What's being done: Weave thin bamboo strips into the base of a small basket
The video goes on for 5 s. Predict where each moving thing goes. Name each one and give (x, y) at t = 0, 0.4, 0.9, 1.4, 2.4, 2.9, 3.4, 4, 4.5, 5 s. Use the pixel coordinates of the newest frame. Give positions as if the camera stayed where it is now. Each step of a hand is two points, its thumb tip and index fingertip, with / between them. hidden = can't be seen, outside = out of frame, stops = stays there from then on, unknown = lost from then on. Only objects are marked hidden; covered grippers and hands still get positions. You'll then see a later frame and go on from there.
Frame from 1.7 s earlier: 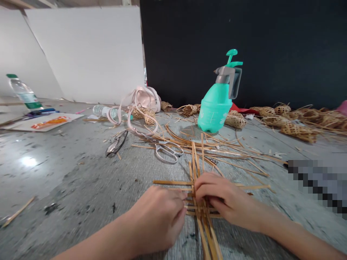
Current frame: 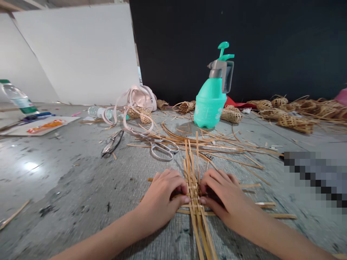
left hand: (185, 198)/(186, 199) (185, 197)/(185, 199) (187, 206)/(186, 206) (186, 206)/(185, 205) (197, 242)/(209, 229) (175, 201)/(180, 209) (178, 197)/(180, 204) (179, 200)/(184, 208) (185, 205)/(183, 209) (185, 209)/(181, 214)
right hand: (204, 195)/(204, 199) (204, 195)/(204, 200) (210, 206)/(208, 208) (209, 199)/(204, 206) (204, 200)/(216, 217) (204, 200)/(212, 215) (206, 197)/(205, 205) (205, 195)/(207, 207) (206, 198)/(207, 212) (204, 202)/(212, 218)

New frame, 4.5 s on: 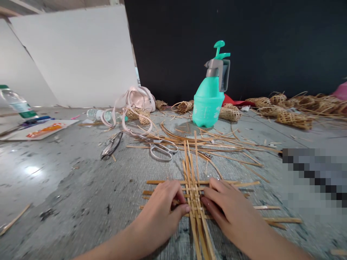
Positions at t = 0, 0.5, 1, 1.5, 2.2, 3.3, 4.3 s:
left hand: (185, 205)/(183, 209) (185, 209)/(180, 214) (186, 208)/(189, 211) (185, 207)/(187, 210) (187, 207)/(192, 208) (188, 207)/(196, 208) (186, 207)/(187, 210)
right hand: (206, 198)/(207, 211) (204, 201)/(212, 217) (209, 202)/(205, 208) (208, 197)/(205, 207) (208, 200)/(203, 203) (203, 187)/(200, 192) (203, 189)/(200, 195)

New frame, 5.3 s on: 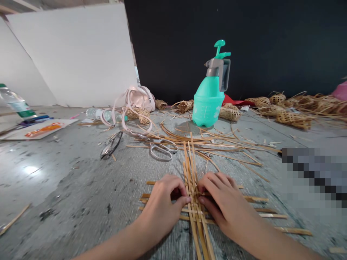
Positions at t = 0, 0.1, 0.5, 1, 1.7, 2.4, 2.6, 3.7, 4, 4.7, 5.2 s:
left hand: (187, 199)/(186, 202) (187, 200)/(186, 202) (186, 195)/(187, 198) (187, 195)/(186, 195) (186, 195)/(191, 197) (186, 194)/(192, 197) (184, 195)/(191, 197) (184, 198)/(193, 197) (186, 198)/(192, 196) (189, 201)/(199, 200) (189, 205)/(198, 196)
right hand: (204, 195)/(202, 199) (204, 195)/(202, 200) (203, 194)/(203, 195) (201, 190)/(202, 192) (201, 190)/(201, 193) (202, 193)/(197, 193) (201, 193)/(197, 193) (201, 193)/(195, 194) (202, 196)/(199, 197) (202, 197)/(200, 203) (208, 197)/(203, 192)

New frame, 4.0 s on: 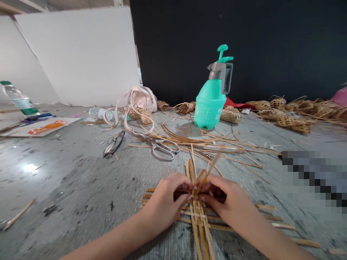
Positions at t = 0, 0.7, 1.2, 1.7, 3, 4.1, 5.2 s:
woven bamboo strip basket base: (197, 208) (197, 208) (198, 206) (209, 179) (193, 203) (191, 205) (214, 230)
left hand: (188, 197)/(194, 195) (191, 200)/(201, 200) (192, 203)/(201, 195) (179, 187)/(182, 192) (183, 213)/(176, 218) (182, 217)/(179, 208) outside/(206, 239)
right hand: (204, 195)/(201, 197) (204, 196)/(201, 202) (210, 197)/(204, 192) (225, 180)/(222, 181) (213, 199)/(203, 200) (208, 201)/(194, 195) outside

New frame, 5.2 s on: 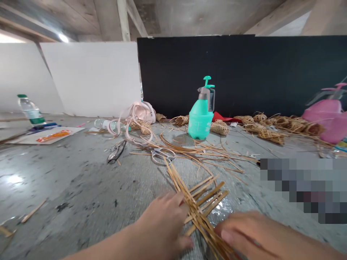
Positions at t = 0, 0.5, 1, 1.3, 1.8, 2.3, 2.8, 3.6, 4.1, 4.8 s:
woven bamboo strip basket base: (197, 215) (196, 200) (196, 192) (196, 193) (195, 191) stops
left hand: (191, 247)/(192, 224) (188, 209)/(194, 211) (191, 200)/(201, 209) (189, 203)/(200, 203) (186, 201)/(194, 211) (186, 198)/(195, 207) (187, 196)/(194, 207) (186, 199)/(195, 189) (187, 198)/(194, 196) (187, 196)/(192, 202)
right hand: (223, 232)/(219, 243) (210, 206)/(199, 207) (204, 202)/(201, 209) (210, 203)/(204, 208) (208, 197)/(204, 205) (208, 199)/(204, 205) (209, 197)/(205, 203) (207, 198)/(202, 200) (209, 195)/(204, 197) (205, 198)/(202, 196)

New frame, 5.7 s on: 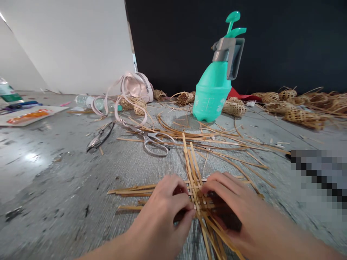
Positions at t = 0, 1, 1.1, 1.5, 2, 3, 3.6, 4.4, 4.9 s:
left hand: (188, 208)/(193, 221) (191, 209)/(192, 209) (191, 208)/(193, 210) (191, 209)/(193, 210) (187, 224)/(187, 226) (178, 227)/(178, 230) (178, 226)/(185, 224) (188, 231)/(192, 226) (187, 238)/(195, 227)
right hand: (217, 213)/(205, 207) (212, 215)/(207, 205) (211, 215)/(207, 206) (211, 215)/(207, 206) (200, 201)/(195, 215) (199, 202)/(191, 220) (199, 209)/(189, 229) (201, 194)/(195, 212) (204, 180)/(195, 188)

